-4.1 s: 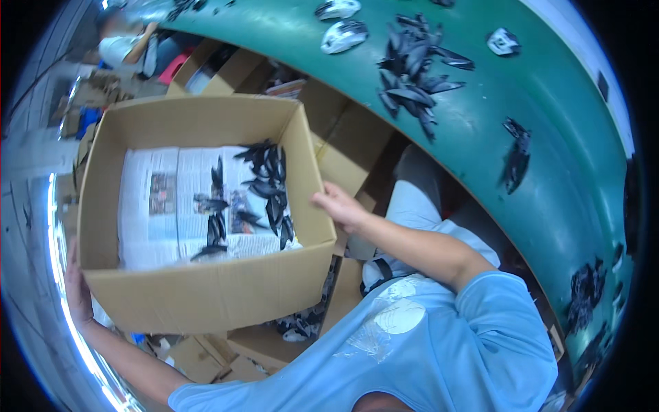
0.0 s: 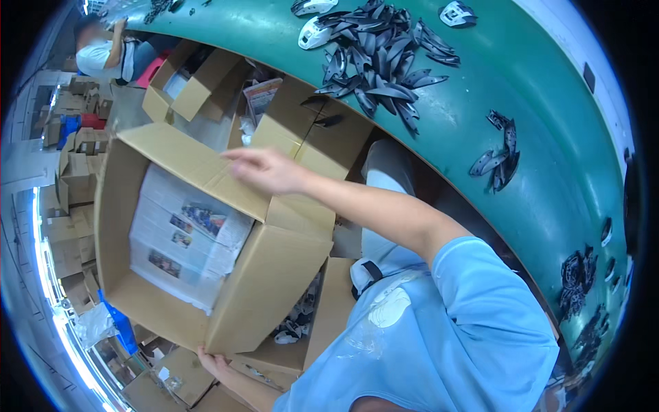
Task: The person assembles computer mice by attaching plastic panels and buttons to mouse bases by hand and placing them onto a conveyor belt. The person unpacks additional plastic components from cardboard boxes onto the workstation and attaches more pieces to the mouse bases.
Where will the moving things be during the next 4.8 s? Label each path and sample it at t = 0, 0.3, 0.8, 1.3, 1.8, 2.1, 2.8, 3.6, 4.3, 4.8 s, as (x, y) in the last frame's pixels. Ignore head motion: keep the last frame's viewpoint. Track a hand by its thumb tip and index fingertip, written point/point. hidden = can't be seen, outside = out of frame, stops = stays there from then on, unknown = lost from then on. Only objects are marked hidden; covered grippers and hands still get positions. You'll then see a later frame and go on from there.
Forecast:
newspaper-lined cardboard box: (211, 237) (203, 239) (201, 230) (206, 221) (208, 186) (202, 185) (271, 197) (289, 179) stops
pair of black plastic panels: (321, 110) (321, 110) (260, 100) (257, 107) (304, 138) (354, 172) (482, 336) hidden hidden hidden
left hand: (198, 343)/(200, 336) (194, 358)/(196, 350) (189, 351)/(192, 346) (182, 344)/(186, 338) (153, 291)/(158, 285) (177, 256)/(187, 249) (242, 243)/(253, 239) (328, 328)/(312, 329) (297, 280)/(284, 279) (291, 268)/(271, 265)
right hand: (241, 168)/(236, 146) (303, 143)/(294, 106) (278, 127)/(274, 108) (274, 123)/(278, 112) (322, 134)/(323, 139) (367, 161)/(360, 162) (395, 287)/(398, 278) (578, 128)/(568, 117) (571, 192)/(565, 180) (568, 243)/(566, 234)

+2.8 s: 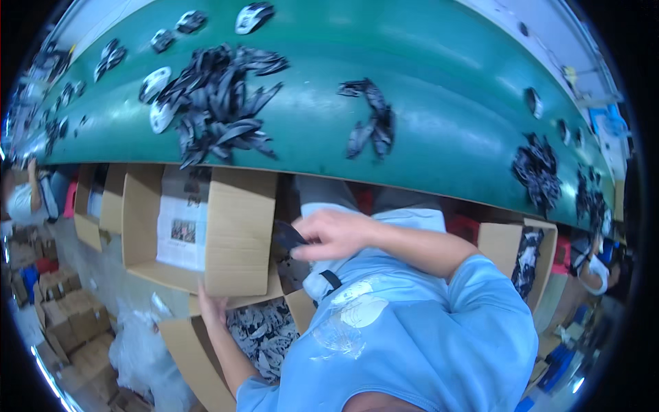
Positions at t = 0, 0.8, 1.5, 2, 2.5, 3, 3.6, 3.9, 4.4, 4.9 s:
newspaper-lined cardboard box: (198, 229) (206, 209) stops
white mouse base: hidden hidden hidden hidden (245, 334) (364, 172) (299, 172) (335, 149) (349, 136) (329, 134)
black mouse side panel: hidden hidden hidden hidden (387, 102) (359, 120) (357, 135) (373, 147) (378, 119) (415, 101)
left hand: (198, 280)/(210, 275) (300, 330)/(287, 336) (269, 302)/(259, 306) (264, 295)/(247, 300) (238, 331)/(241, 326) (379, 197)/(362, 155) (288, 189)/(292, 148) (332, 171)/(336, 129) (355, 154)/(344, 117) (301, 125)/(336, 109)
right hand: (298, 256)/(305, 249) (431, 32)/(420, 30) (446, 86)/(436, 82) (462, 130)/(458, 124) (404, 99)/(396, 89) (374, 127)/(374, 116) (380, 131)/(378, 108) (381, 151)/(375, 119) (388, 133)/(382, 103) (423, 117)/(425, 87)

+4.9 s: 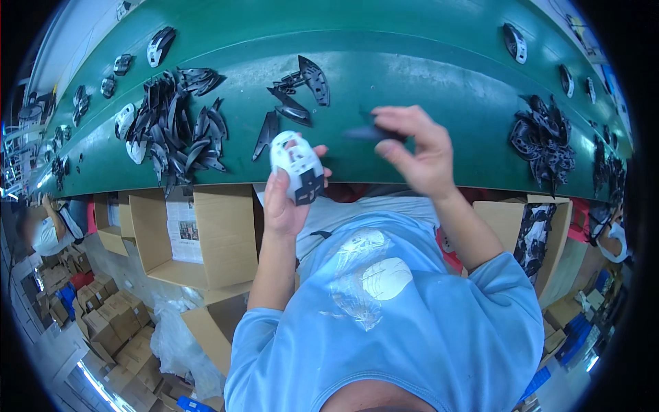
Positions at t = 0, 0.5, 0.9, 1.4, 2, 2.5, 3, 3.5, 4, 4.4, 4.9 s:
white mouse base: (297, 166) (292, 176) (290, 175) (282, 172) (351, 149) (353, 142) (280, 155) (280, 152) (292, 161) (301, 161) (361, 143)
black mouse side panel: (371, 134) (320, 167) (312, 169) (293, 171) (346, 170) (347, 159) hidden hidden hidden hidden hidden
black mouse side panel: (314, 80) (314, 80) (314, 80) (314, 80) (314, 80) (314, 80) (313, 73) (293, 140) (300, 144) (310, 144) (369, 127)
left hand: (271, 167)/(299, 137) (303, 191)/(284, 142) (304, 185)/(274, 150) (290, 162)/(267, 151) (345, 172)/(331, 128) (351, 162)/(339, 124) (268, 168)/(277, 134) (282, 162)/(280, 130) (303, 175)/(294, 140) (295, 162)/(303, 140) (361, 160)/(355, 118)
right hand: (379, 147)/(379, 119) (325, 184)/(324, 156) (322, 189)/(319, 163) (317, 201)/(311, 177) (372, 173)/(360, 117) (372, 160)/(362, 120) (315, 85)/(324, 57) (320, 159)/(306, 138) (327, 170)/(316, 152) (331, 184)/(323, 151) (372, 143)/(369, 115)

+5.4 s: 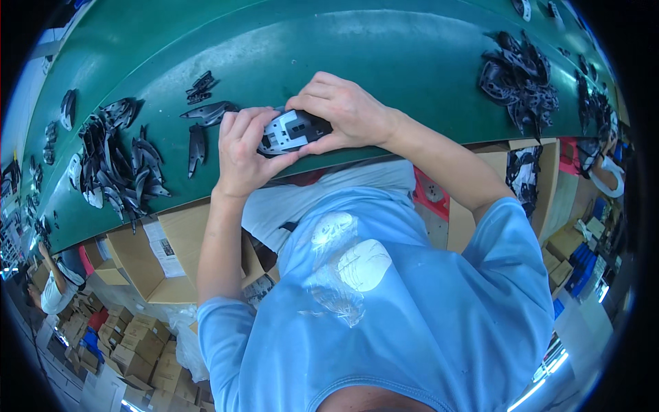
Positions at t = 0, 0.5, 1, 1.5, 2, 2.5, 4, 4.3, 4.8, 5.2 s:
white mouse base: (291, 132) (264, 77) (205, 7) stops
white mouse base: hidden hidden hidden hidden hidden (272, 295) (254, 170) (279, 181) (298, 160) (292, 146)
black mouse side panel: hidden hidden hidden outside outside outside (268, 169) (274, 147) (315, 112) (317, 80)
left hand: (297, 149)/(275, 113) (284, 104)/(249, 50) (258, 168)/(241, 148) (231, 305)/(239, 305) (298, 254)/(290, 256) (272, 308)/(266, 301) (265, 190)/(250, 163) (244, 150)/(278, 146) (286, 183)/(264, 123) (329, 188)/(292, 126)
right hand: (311, 149)/(295, 106) (364, 116)/(369, 55) (496, 59)/(495, 47) (502, 7)/(502, 4) (492, 11)/outside (458, 25)/outside (280, 182)/(265, 156) (296, 143)/(277, 116) (329, 127)/(308, 93) (335, 75)/(303, 82)

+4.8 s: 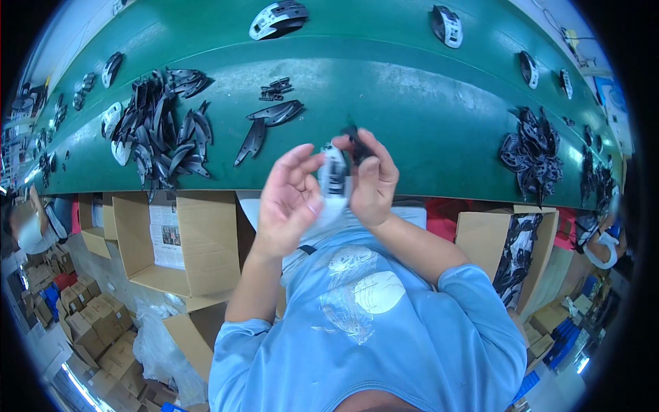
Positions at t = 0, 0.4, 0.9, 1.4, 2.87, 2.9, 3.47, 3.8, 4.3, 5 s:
white mouse base: (333, 183) (327, 171) (311, 186) (292, 189) (277, 191) (266, 197) (239, 182) (269, 171) (275, 176) (315, 186)
black mouse side panel: (357, 145) (360, 120) (306, 161) (298, 172) hidden hidden hidden hidden hidden hidden
black mouse side panel: (250, 141) (250, 141) (250, 141) (250, 141) (250, 141) (250, 141) (249, 184) (278, 161) (287, 159) hidden
left hand: (319, 200)/(307, 144) (349, 217)/(337, 152) (263, 165)/(291, 158) (290, 196)/(278, 166) (275, 203)/(270, 154) (248, 211)/(258, 166) (222, 203)/(225, 159) (265, 174)/(251, 149) (276, 172)/(262, 153) (340, 215)/(313, 158)
right hand: (367, 160)/(355, 128) (375, 120)/(348, 119) (325, 190)/(309, 167) (320, 200)/(310, 171) (311, 188)/(297, 156) (297, 189)/(278, 163) (265, 194)/(243, 161) (294, 171)/(282, 143) (306, 173)/(298, 151) (363, 180)/(312, 150)

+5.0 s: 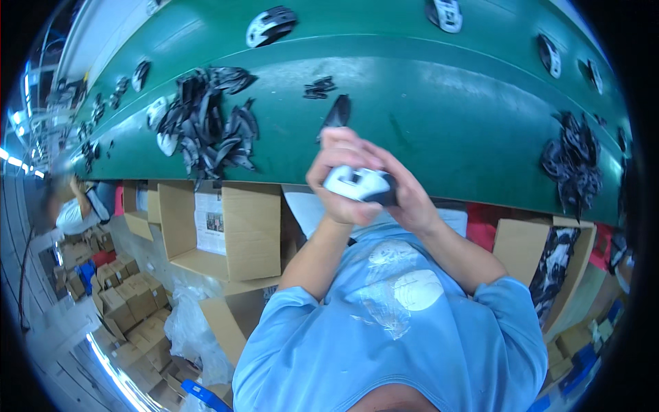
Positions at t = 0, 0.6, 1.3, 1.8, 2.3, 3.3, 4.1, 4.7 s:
white mouse base: (359, 185) (423, 146) (411, 158) (394, 180) (372, 189) (368, 199) (337, 9) (328, 12)
white mouse base: (167, 142) (167, 142) (167, 142) (167, 142) (167, 142) (167, 142) (167, 142) (148, 156)
left hand: (381, 217)/(359, 159) (409, 171)/(405, 131) (407, 193)/(401, 133) (384, 199)/(388, 155) (351, 163)/(369, 150) (358, 178)/(362, 169) (187, 147)/(166, 148) (164, 149)/(159, 151)
right hand: (407, 184)/(359, 149) (427, 166)/(423, 122) (421, 190)/(412, 133) (412, 205)/(400, 156) (404, 158)/(395, 158) (381, 182)/(389, 173) (345, 21)/outside (349, 76)/(343, 70)

